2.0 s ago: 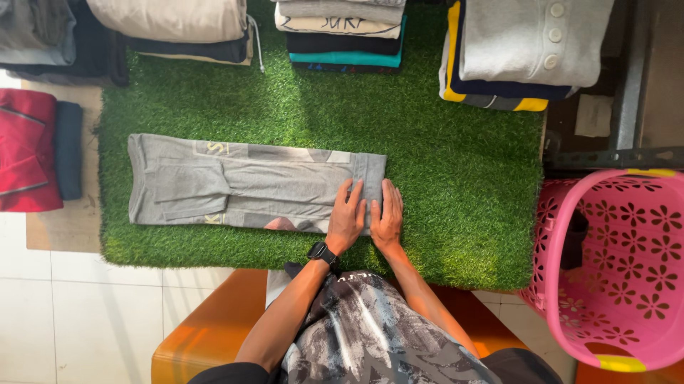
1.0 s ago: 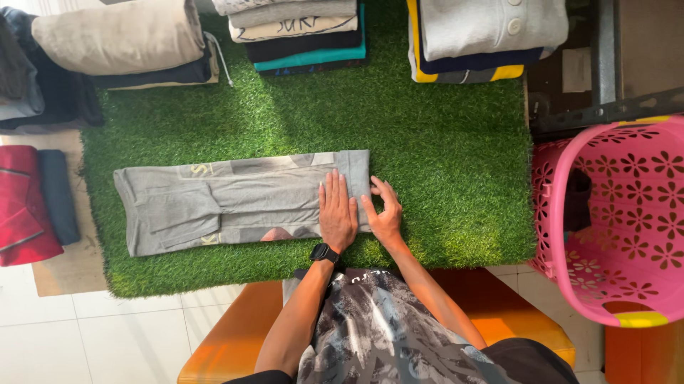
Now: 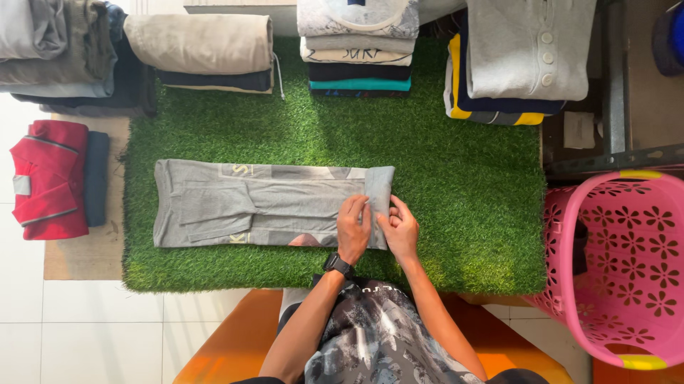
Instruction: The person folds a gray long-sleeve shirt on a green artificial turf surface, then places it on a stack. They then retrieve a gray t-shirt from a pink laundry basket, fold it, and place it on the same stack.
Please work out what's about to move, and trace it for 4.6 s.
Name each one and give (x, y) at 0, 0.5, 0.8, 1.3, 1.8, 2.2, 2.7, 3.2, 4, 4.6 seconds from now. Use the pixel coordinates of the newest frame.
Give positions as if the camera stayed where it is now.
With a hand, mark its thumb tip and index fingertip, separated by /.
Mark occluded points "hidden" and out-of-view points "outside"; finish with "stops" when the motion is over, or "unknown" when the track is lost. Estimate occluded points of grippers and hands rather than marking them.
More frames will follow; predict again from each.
gray long-sleeve shirt: (274, 205) (258, 209) (257, 207) (254, 207) (253, 201) (253, 203) (256, 207) (256, 207) (234, 209) (238, 205)
left hand: (367, 207)/(365, 197) (346, 201)/(352, 203) (342, 204)/(351, 201) (348, 221)/(339, 202) (335, 248)/(327, 205) (340, 220)/(338, 200) (355, 220)/(346, 180) (340, 205)/(330, 187) (321, 207)/(323, 198) (308, 205)/(310, 199)
right hand: (379, 216)/(390, 196) (336, 236)/(350, 208) (358, 226)/(364, 212) (348, 198)/(344, 178) (338, 177)/(339, 155) (354, 196)/(374, 178) (339, 242)/(365, 202) (347, 230)/(365, 201) (302, 253)/(319, 218) (317, 209)/(317, 187)

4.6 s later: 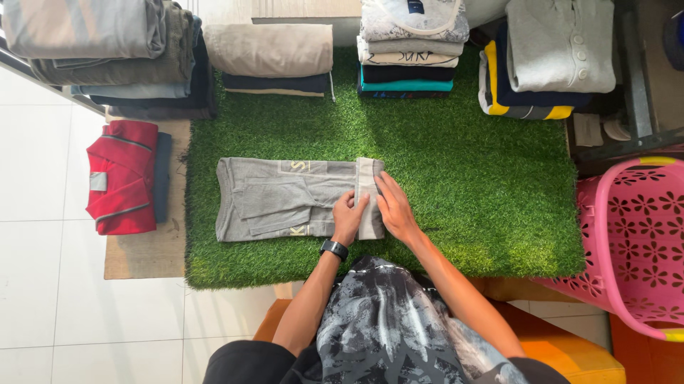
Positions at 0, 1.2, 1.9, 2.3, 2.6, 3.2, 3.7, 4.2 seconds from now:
left hand: (366, 196)/(364, 191) (370, 202)/(364, 173) (373, 195)/(361, 172) (369, 194)/(365, 184) (357, 191)/(353, 184) (348, 215)/(334, 202) (347, 217)/(327, 197) (337, 223)/(330, 212)
right hand: (378, 196)/(377, 176) (376, 207)/(381, 193) (382, 205)/(384, 192) (373, 210)/(382, 191) (358, 220)/(363, 196) (352, 200)/(350, 181) (340, 184)/(340, 161) (328, 186)/(325, 163)

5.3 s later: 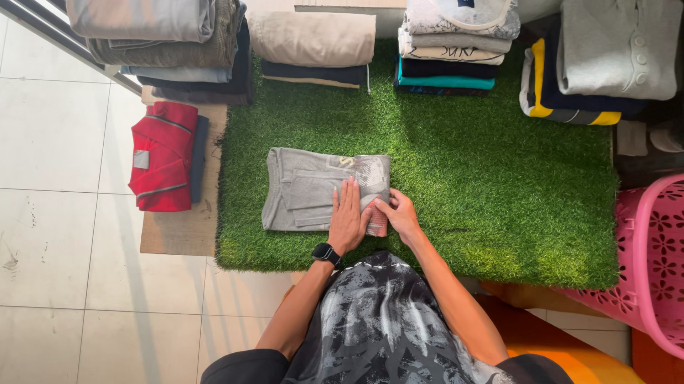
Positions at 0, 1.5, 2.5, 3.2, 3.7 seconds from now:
left hand: (370, 208)/(353, 183) (349, 191)/(338, 181) (348, 214)/(332, 190) (360, 208)/(350, 179) (360, 203)/(351, 176)
right hand: (377, 201)/(380, 189) (356, 214)/(360, 194) (357, 164)/(368, 142) (359, 188)/(365, 186) (360, 192)/(370, 180)

